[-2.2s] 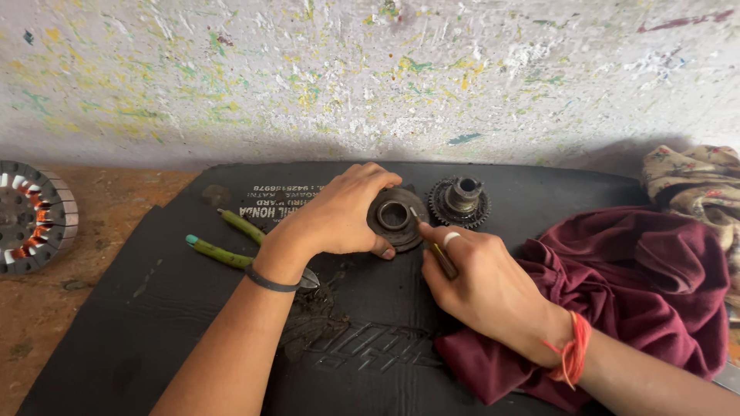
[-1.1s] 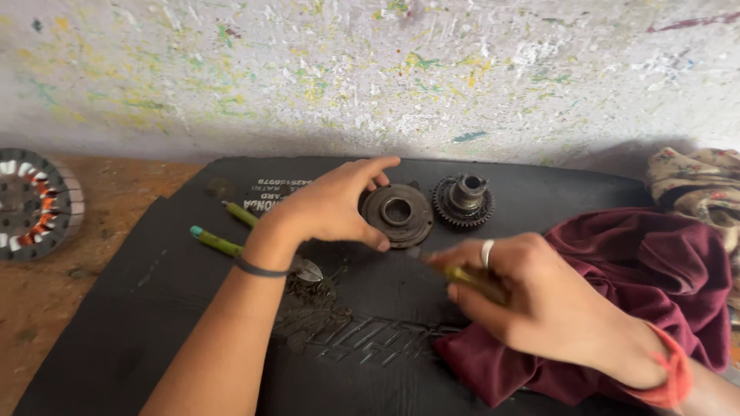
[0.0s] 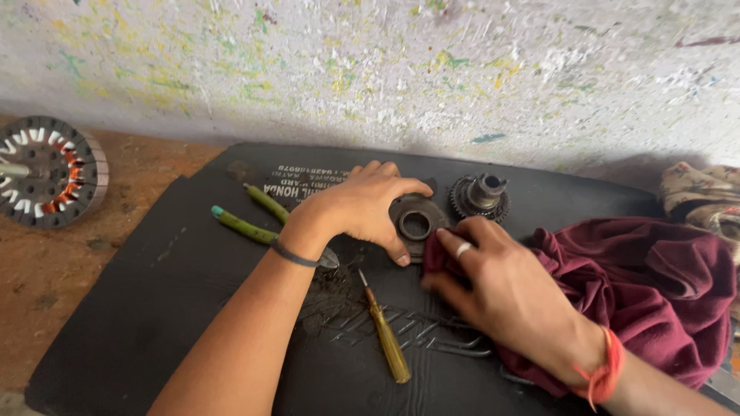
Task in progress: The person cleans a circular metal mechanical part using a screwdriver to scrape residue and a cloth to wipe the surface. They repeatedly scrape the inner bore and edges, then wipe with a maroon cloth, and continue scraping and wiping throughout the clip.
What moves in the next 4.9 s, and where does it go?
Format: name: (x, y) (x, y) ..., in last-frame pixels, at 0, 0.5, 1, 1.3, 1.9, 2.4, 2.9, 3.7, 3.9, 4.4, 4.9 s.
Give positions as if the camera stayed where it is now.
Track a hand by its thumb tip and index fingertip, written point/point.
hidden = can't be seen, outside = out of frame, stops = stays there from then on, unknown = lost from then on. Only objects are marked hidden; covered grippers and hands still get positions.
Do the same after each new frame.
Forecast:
left hand: (399, 267)/(425, 193) (402, 266)/(422, 201) (401, 267)/(422, 199) (402, 267)/(423, 199) (391, 265)/(427, 196) (393, 237)/(432, 192) (394, 242)/(435, 193) (397, 209)/(424, 197) (396, 212)/(423, 195) (397, 265)/(429, 193) (398, 267)/(429, 195)
right hand: (440, 269)/(442, 238) (451, 249)/(434, 222) (444, 230)/(430, 210) (437, 260)/(429, 241) (445, 273)/(419, 257) (447, 263)/(438, 240) (447, 248)/(451, 236) (415, 247)/(428, 239) (427, 253)/(426, 236) (441, 233)/(433, 211) (439, 229)/(431, 214)

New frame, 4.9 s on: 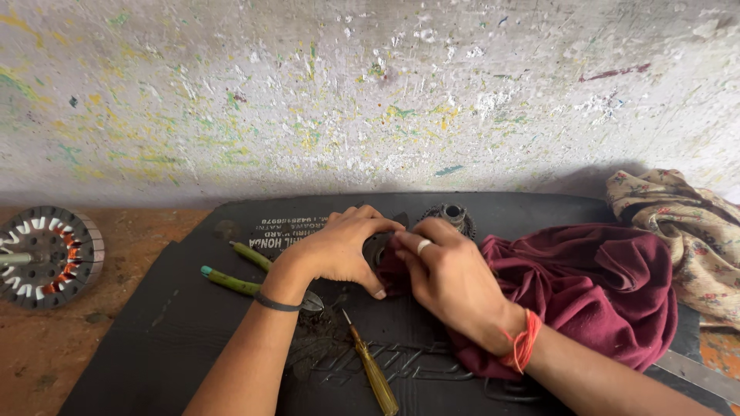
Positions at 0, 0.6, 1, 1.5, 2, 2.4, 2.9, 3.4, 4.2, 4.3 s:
yellow-handled screwdriver: (369, 365) (369, 365) (369, 365) (369, 365) (375, 335) (454, 266) (453, 302) (451, 311) (443, 311) (445, 302)
left hand: (377, 299)/(399, 227) (373, 300)/(397, 229) (375, 299)/(393, 232) (376, 276)/(396, 222) (387, 294)/(399, 232) (388, 291)/(405, 229) (386, 304)/(406, 231) (385, 299)/(404, 233) stops
right hand: (405, 259)/(396, 246) (423, 250)/(418, 234) (404, 269)/(380, 253) (455, 303)/(480, 295) (392, 343)/(380, 327) (443, 273)/(452, 262) (433, 301)/(436, 286) (429, 308)/(420, 284) (423, 304)/(416, 285) (423, 301)/(419, 282)

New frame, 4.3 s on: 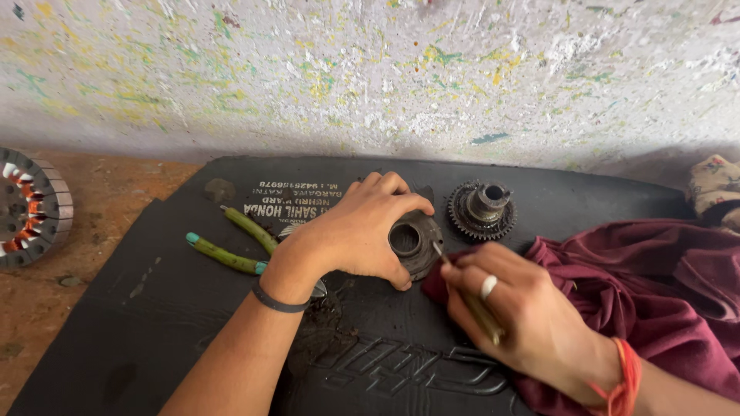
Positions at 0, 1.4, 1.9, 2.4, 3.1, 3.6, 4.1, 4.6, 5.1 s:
left hand: (402, 286)/(428, 212) (402, 285)/(426, 210) (402, 285)/(427, 211) (401, 285)/(425, 211) (402, 284)/(426, 210) (418, 278)/(402, 208) (414, 280)/(414, 203) stops

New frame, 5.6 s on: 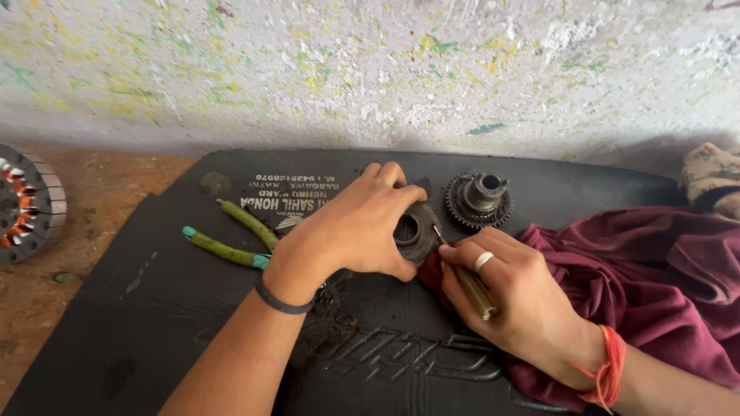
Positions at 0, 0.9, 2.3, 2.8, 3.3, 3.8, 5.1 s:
yellow-handled screwdriver: (464, 276) (460, 313) (458, 314) (457, 317) (456, 326) (503, 260) (437, 353)
left hand: (406, 273)/(416, 197) (400, 278)/(420, 205) (410, 274)/(413, 201) (405, 278)/(419, 204) (404, 280)/(422, 207) (403, 280)/(431, 207) (389, 289)/(419, 198)
right hand: (448, 288)/(449, 267) (440, 292)/(442, 275) (436, 295)/(435, 278) (434, 299)/(435, 285) (434, 301)/(432, 283) (480, 259)/(478, 249) (458, 337)/(459, 278)

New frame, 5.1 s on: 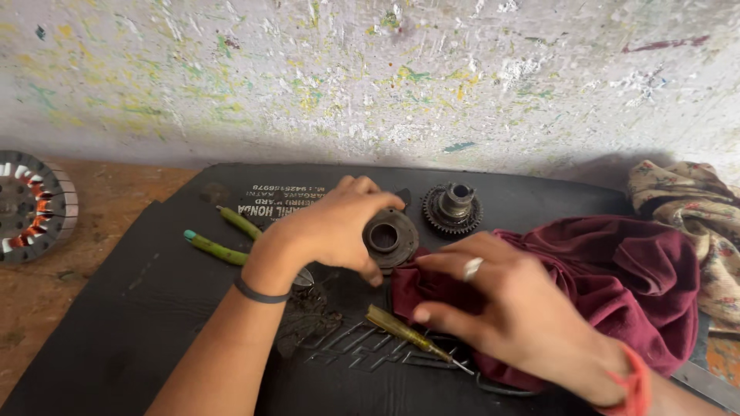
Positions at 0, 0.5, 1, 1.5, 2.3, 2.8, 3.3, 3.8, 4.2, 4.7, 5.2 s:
yellow-handled screwdriver: (416, 339) (416, 339) (416, 339) (416, 339) (405, 310) (434, 245) (401, 258) (404, 257) (399, 241) stops
maroon cloth: (590, 292) (576, 292) (572, 295) (570, 292) (582, 289) stops
left hand: (372, 285)/(400, 203) (374, 284)/(390, 207) (373, 284)/(395, 208) (372, 284)/(390, 208) (385, 280)/(408, 208) (375, 274)/(386, 202) stops
right hand: (427, 318)/(428, 267) (412, 245)/(398, 212) (402, 284)/(378, 269) (403, 284)/(398, 253) (399, 327)/(415, 312) (438, 258)/(449, 243) (420, 288)/(403, 261) (415, 289)/(400, 256) (408, 279)/(395, 245) (417, 274)/(403, 249) (418, 268)/(400, 246)

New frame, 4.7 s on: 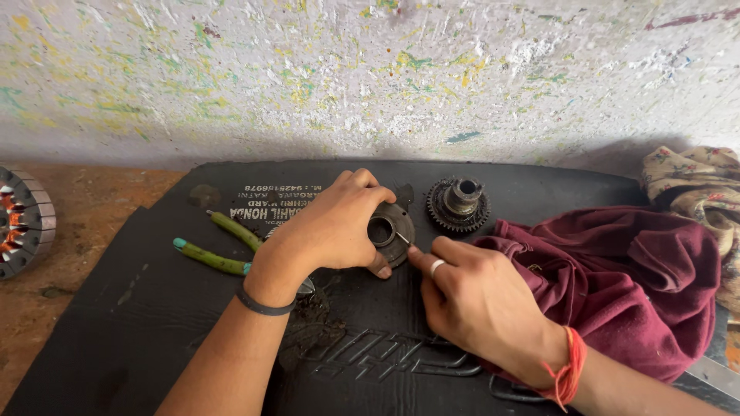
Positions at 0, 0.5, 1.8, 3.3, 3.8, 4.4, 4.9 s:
yellow-handled screwdriver: (410, 246) (409, 242) (408, 229) (411, 360) stops
maroon cloth: (605, 291) (605, 291) (605, 291) (612, 281) (582, 283) (588, 290) (574, 282)
right hand: (426, 273)/(410, 247) (427, 267)/(407, 245) (425, 254)/(413, 232) (472, 286)/(466, 265) (397, 229)/(397, 221) (408, 259)/(400, 254) (408, 240)/(395, 216)

